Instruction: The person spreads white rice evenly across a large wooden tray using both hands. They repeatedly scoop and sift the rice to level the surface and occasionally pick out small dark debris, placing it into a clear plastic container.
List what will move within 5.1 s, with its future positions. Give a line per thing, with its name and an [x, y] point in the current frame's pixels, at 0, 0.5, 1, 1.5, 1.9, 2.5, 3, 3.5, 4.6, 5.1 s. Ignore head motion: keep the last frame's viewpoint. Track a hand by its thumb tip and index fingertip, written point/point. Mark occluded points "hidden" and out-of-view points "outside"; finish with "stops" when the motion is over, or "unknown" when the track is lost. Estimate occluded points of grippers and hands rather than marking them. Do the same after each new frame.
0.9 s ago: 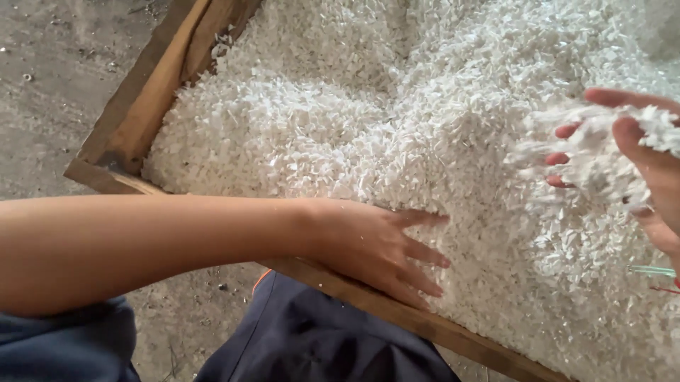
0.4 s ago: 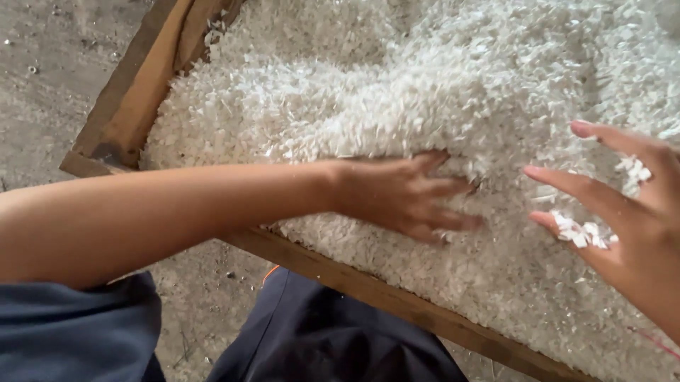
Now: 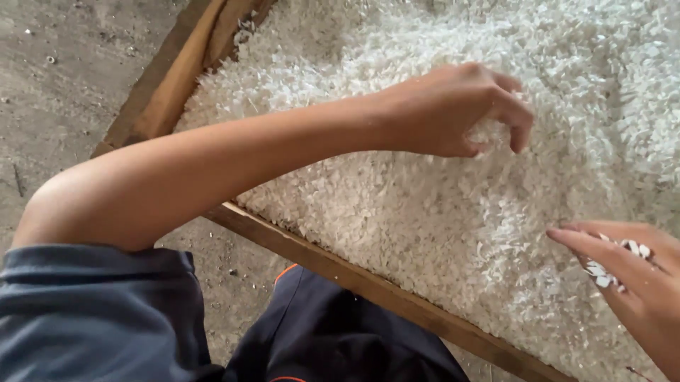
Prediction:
handful of white rice: [611, 265] [623, 219] hidden hidden hidden hidden hidden hidden hidden hidden
handful of white rice: [487, 133] [437, 132] [446, 177] [452, 193] hidden hidden hidden hidden hidden hidden
handful of white rice: hidden hidden hidden hidden hidden hidden [351, 101] [375, 136] [345, 120] [359, 149]
left hand: [484, 142]/[511, 149] [467, 134]/[490, 123] [460, 173]/[463, 186] [446, 207]/[494, 179] [402, 171]/[441, 151] [274, 121]/[299, 101] [230, 127]/[260, 118] [197, 177]/[240, 190] [242, 189]/[277, 206] [241, 192]/[278, 207]
right hand: [617, 266]/[559, 224] [571, 201]/[553, 175] [540, 230]/[533, 188] [547, 251]/[531, 218] [478, 248]/[411, 250] [299, 190]/[224, 194] [335, 120]/[322, 86] [380, 95]/[371, 94] [357, 79]/[338, 87] [399, 96]/[345, 112]

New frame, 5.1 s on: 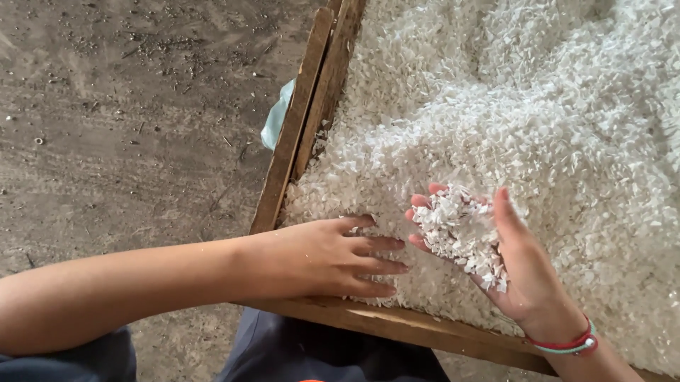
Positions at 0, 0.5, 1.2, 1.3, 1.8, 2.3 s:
handful of white rice: [462, 231] [488, 209] hidden hidden hidden hidden
handful of white rice: hidden [397, 279] [410, 234] [409, 232] hidden hidden
left hand: [352, 284]/[394, 293] [390, 266]/[406, 287] [422, 232]/[409, 223] [415, 241]/[409, 227] [400, 258]/[467, 256] [399, 228]/[381, 234]
right hand: [500, 187]/[429, 192] [513, 189]/[451, 164] [493, 217]/[477, 196] [494, 218]/[479, 197] [497, 203]/[492, 189] [393, 302]/[349, 288]

